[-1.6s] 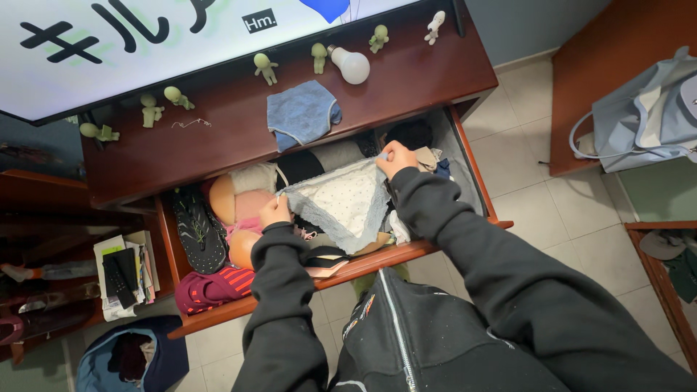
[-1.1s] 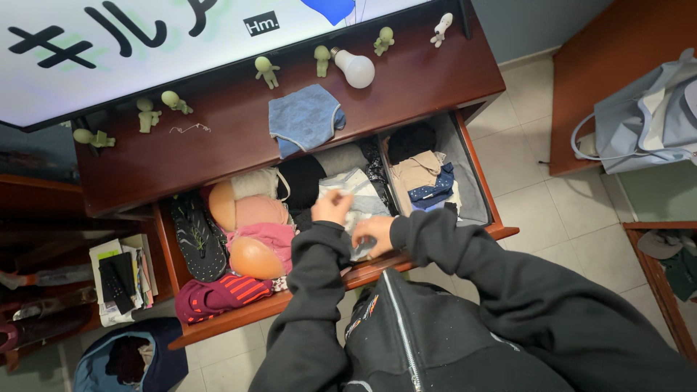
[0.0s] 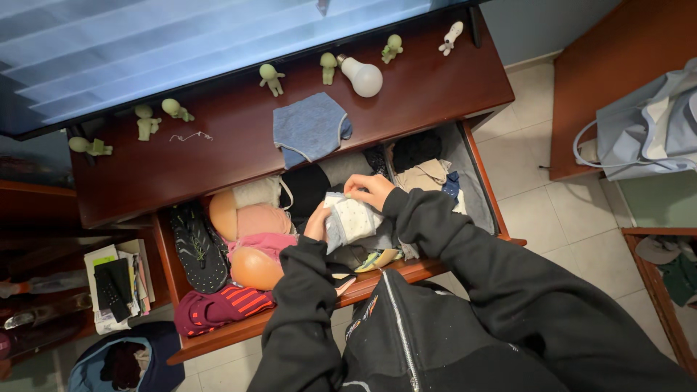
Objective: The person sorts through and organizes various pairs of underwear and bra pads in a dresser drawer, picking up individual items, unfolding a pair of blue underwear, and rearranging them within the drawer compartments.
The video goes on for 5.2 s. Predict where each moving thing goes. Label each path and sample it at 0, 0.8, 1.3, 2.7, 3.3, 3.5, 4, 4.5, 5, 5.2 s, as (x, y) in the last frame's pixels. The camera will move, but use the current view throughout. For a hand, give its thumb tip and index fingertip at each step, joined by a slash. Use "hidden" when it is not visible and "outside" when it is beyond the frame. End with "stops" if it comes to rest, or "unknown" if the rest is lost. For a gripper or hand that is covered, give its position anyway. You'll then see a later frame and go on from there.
white dotted underwear with grey trim: (352, 220) (370, 179) (328, 200) (259, 153) stops
beige seamless underwear: (423, 176) (423, 176) (423, 176) (423, 176) (454, 201) (463, 212) (450, 196) (447, 194) (425, 188) (396, 171)
left hand: (330, 209)/(338, 198) (371, 213)/(375, 183) (315, 198)/(317, 187) (386, 204)/(388, 201) (434, 220)/(416, 174) (436, 217)/(441, 201) (428, 207)/(426, 188) (420, 197)/(409, 202) (416, 181)/(405, 170) (399, 191)/(374, 145)
right hand: (349, 197)/(347, 193) (375, 188)/(366, 179) (349, 186)/(340, 178) (412, 212)/(404, 208) (462, 190)/(463, 182) (466, 188)/(465, 179) (456, 175)/(447, 168) (452, 176)/(459, 177) (406, 211)/(401, 164) (400, 187)/(392, 181)

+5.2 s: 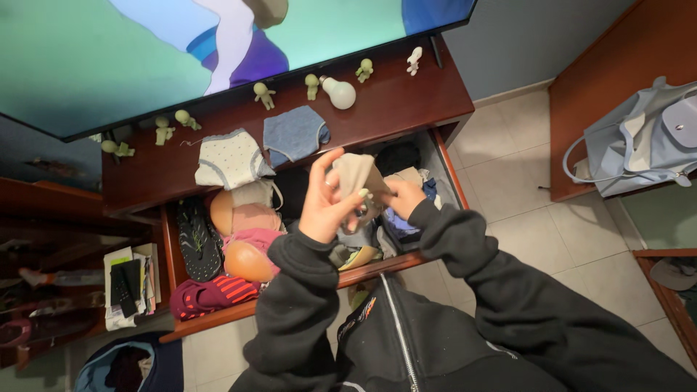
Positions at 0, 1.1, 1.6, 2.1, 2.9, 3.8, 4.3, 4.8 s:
beige seamless underwear: (359, 177) (346, 209) (347, 209) (345, 210) (350, 215) (342, 221) (350, 221) (349, 215)
left hand: (360, 196)/(340, 154) (264, 241)/(287, 238) (282, 251)/(278, 243) (269, 250)/(259, 250) (262, 251)/(261, 251) (312, 211)/(312, 216) (324, 223)/(326, 223) (331, 229)/(333, 228)
right hand: (380, 199)/(373, 193) (416, 185)/(407, 192) (421, 183)/(427, 177) (433, 168)/(435, 166) (449, 174)/(441, 168) (350, 210)/(344, 198) (367, 274)/(359, 275) (370, 260)/(356, 250)

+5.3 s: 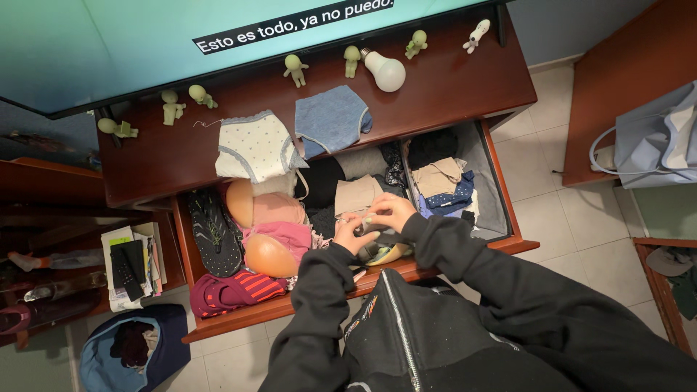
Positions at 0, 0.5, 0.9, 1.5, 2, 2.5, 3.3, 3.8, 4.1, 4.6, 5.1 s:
white dotted underwear with grey trim: (256, 147) (256, 147) (256, 147) (256, 147) (256, 147) (256, 147) (256, 147) (252, 138) (243, 145) (261, 133) (279, 157)
blue underwear with grey trim: (331, 120) (331, 120) (331, 120) (331, 120) (331, 120) (331, 120) (331, 120) (331, 120) (311, 115) (331, 118) (273, 124)
beige seamless underwear: (357, 199) (360, 206) (357, 203) (365, 190) (382, 181) (380, 173) (444, 87) stops
left hand: (374, 238)/(369, 220) (343, 209)/(334, 199) (350, 209)/(332, 206) (373, 209)/(364, 200) (354, 192)/(343, 179) (359, 174)/(361, 176) (380, 151)/(386, 144) (252, 171)/(259, 172) (247, 171)/(245, 165) (265, 160)/(270, 155) (299, 154)/(310, 152)
right hand: (370, 220)/(367, 213) (365, 192)/(364, 185) (370, 212)/(361, 209) (361, 202)/(359, 199) (391, 178)/(380, 175) (392, 170)/(384, 160) (455, 86)/(459, 74) (393, 111)/(389, 87) (326, 159)/(315, 122) (352, 139)/(333, 116) (305, 142)/(284, 118)

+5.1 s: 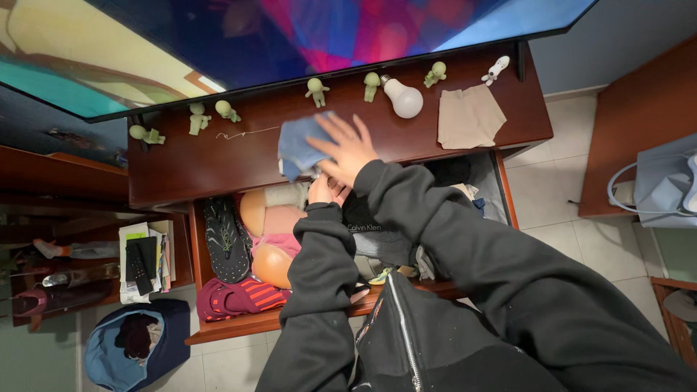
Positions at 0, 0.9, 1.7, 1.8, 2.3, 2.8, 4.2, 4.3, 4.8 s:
white dotted underwear with grey trim: (307, 174) (351, 170) stops
blue underwear with grey trim: (305, 144) (333, 145) stops
tan seamless underwear: (464, 191) (464, 191) (464, 191) (464, 191) (457, 206) (457, 192) (467, 204) (465, 207) (456, 200)
left hand: (323, 169)/(334, 168) (377, 209)/(387, 210) (389, 233)/(399, 233) (389, 234)/(399, 234) (398, 225)/(408, 225) (398, 222)/(410, 220) (426, 201)/(425, 198) (426, 201)/(424, 199) (431, 199)/(432, 187)
right hand: (333, 162)/(315, 136) (463, 198)/(457, 191) (448, 219)/(453, 192) (442, 222)/(450, 191) (440, 225)/(443, 195) (455, 193)/(451, 194) (476, 192)/(471, 193) (475, 191)/(470, 193) (469, 203)/(459, 191)

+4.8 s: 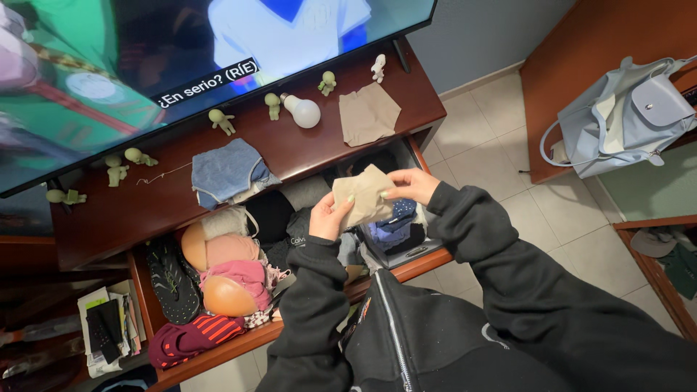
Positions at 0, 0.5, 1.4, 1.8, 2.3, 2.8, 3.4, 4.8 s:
tan seamless underwear: (363, 196) (370, 148) (367, 113) (369, 120) stops
navy polka-dot underwear: (400, 210) (400, 210) (400, 210) (400, 210) (384, 212) (382, 209) (370, 220) (326, 253)
left hand: (350, 200)/(352, 189) (347, 151)/(346, 142) (338, 132)/(343, 111) (331, 190)/(335, 180) (328, 220)/(333, 211) (331, 227)/(338, 218) (365, 225)/(366, 211) (313, 244)/(322, 234)
right hand: (386, 195)/(377, 187) (393, 137)/(390, 121) (391, 120)/(386, 109) (398, 229)/(382, 204) (400, 222)/(382, 204) (399, 214)/(391, 204) (386, 208)/(371, 199) (335, 229)/(317, 212)

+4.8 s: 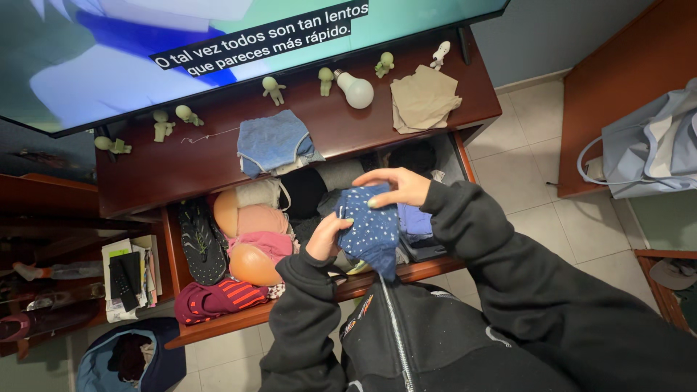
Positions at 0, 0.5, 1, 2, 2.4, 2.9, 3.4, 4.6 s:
navy polka-dot underwear: (368, 225) (310, 165) (271, 139) stops
lavender lace underwear: (415, 220) (415, 220) (415, 220) (415, 220) (420, 208) (423, 198) (421, 188) (415, 176)
left hand: (347, 218)/(356, 210) (294, 189)/(287, 175) (251, 153)/(231, 144) (394, 215)/(399, 211) (393, 213)/(397, 211) (414, 210)/(401, 185) (396, 194)/(405, 184) (378, 180)/(375, 172)
right hand: (374, 205)/(358, 186) (341, 162)/(343, 135) (307, 150)/(295, 130) (427, 205)/(435, 180) (422, 202)/(428, 193) (426, 193)/(427, 187) (432, 170)/(428, 160) (432, 179)/(411, 169)

